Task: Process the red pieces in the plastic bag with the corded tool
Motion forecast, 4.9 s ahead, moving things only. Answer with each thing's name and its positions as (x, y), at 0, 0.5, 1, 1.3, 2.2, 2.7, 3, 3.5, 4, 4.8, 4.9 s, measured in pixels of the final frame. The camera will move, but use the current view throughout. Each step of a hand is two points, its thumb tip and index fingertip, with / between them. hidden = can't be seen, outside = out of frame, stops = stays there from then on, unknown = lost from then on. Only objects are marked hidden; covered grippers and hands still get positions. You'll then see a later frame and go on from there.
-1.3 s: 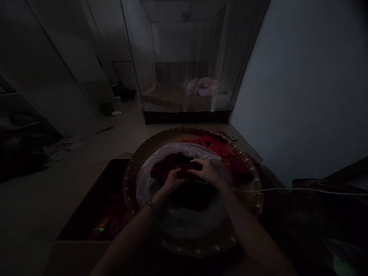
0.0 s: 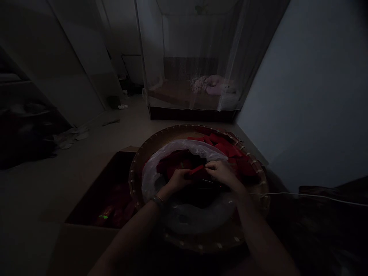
red foil packet: (196, 172) (193, 165) (199, 178) (200, 178) (197, 175) (199, 181) (200, 183) (200, 183) (200, 181) (198, 178) (198, 177)
left hand: (194, 182)/(195, 176) (193, 177)/(192, 169) (198, 191)/(199, 183) (200, 186)/(199, 184) (197, 185)/(197, 179) (197, 192)/(199, 182) (196, 196)/(199, 187) (197, 195)/(200, 183) (197, 193)/(200, 181) (196, 190)/(198, 179) (196, 189)/(198, 179)

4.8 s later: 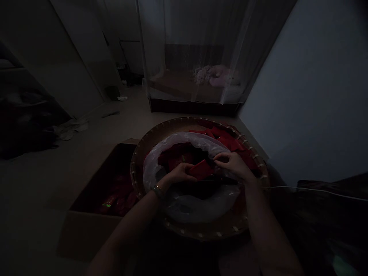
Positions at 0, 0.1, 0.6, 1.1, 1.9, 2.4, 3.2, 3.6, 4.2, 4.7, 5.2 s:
red foil packet: (200, 170) (200, 170) (197, 166) (200, 168) (198, 168) (192, 160) (197, 171) (198, 175) (199, 173) (199, 176) (200, 177)
black corded heat sealer: (223, 180) (223, 180) (223, 180) (223, 180) (223, 180) (213, 177) (224, 169) (222, 168) (220, 164) (219, 167) (216, 167)
left hand: (198, 182)/(200, 172) (197, 181)/(199, 171) (198, 178)/(199, 170) (200, 179)/(200, 174) (199, 170)/(199, 171) (196, 170)/(194, 164) (200, 183)/(200, 176) (200, 186)/(201, 179) (200, 185)/(200, 181) stops
right hand: (214, 161)/(214, 161) (214, 159)/(214, 158) (202, 167)/(202, 166) (202, 166)/(207, 169) (202, 164)/(204, 167) (213, 184)/(209, 170) (219, 171)/(214, 162) (215, 169)/(210, 164) (219, 168)/(214, 162) (212, 168)/(208, 163) (213, 168)/(210, 164)

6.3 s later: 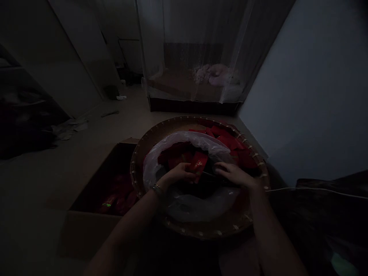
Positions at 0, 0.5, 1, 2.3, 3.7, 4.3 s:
red foil packet: (197, 166) (204, 180) hidden hidden hidden hidden
left hand: (198, 178)/(198, 171) (200, 192)/(202, 187) (177, 151)/(179, 148) (191, 164)/(185, 151) (189, 168)/(188, 166) (186, 162)/(190, 162)
right hand: (217, 169)/(213, 166) (204, 162)/(210, 169) (222, 152)/(210, 157) (201, 169)/(199, 167) (199, 168)/(199, 167) (197, 172)/(191, 167)

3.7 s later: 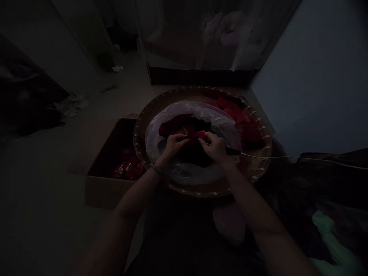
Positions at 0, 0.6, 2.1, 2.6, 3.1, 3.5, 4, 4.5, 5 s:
red foil packet: (195, 136) (198, 141) (185, 140) stops
left hand: (190, 140)/(188, 139) (186, 134)/(191, 135) (186, 147)/(186, 134) stops
right hand: (199, 140)/(199, 139) (197, 143)/(192, 139) (208, 166)/(202, 151) (201, 158)/(196, 152) (199, 160)/(191, 155) (199, 154)/(191, 152) (192, 148)/(187, 146) (204, 130)/(200, 128) (211, 120)/(200, 122)

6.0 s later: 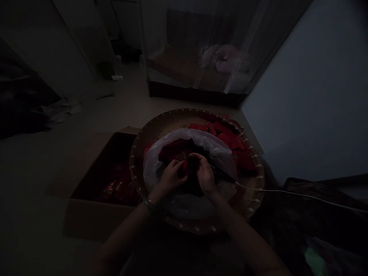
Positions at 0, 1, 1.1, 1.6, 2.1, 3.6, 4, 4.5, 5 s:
right hand: (203, 159)/(193, 155) (207, 164)/(193, 154) (203, 164)/(196, 154) (193, 166)/(191, 163) (191, 167)/(188, 168) (199, 182)/(193, 180) (198, 170)/(197, 166) (196, 167)/(193, 165) (194, 171)/(192, 175)

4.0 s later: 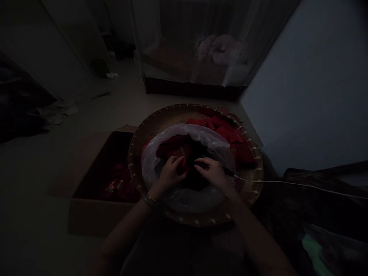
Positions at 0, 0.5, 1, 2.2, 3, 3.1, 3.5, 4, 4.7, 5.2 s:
red foil packet: (183, 163) (185, 164) (184, 165) (192, 169) (192, 170) (192, 170) (188, 169) (190, 165) stops
left hand: (185, 172)/(186, 157) (185, 172)/(186, 157) (188, 174)/(186, 157) (196, 175)/(196, 170) (196, 174)/(193, 174) (196, 174)/(193, 173) (192, 167)/(190, 169) (195, 175)/(191, 170) stops
right hand: (196, 165)/(195, 161) (194, 162)/(191, 160) (192, 166)/(191, 170) (197, 164)/(196, 162) (198, 163)/(197, 164) (199, 162)/(198, 163) (198, 163)/(195, 161) (205, 165)/(204, 156) (210, 172)/(208, 165) (214, 176)/(210, 164)

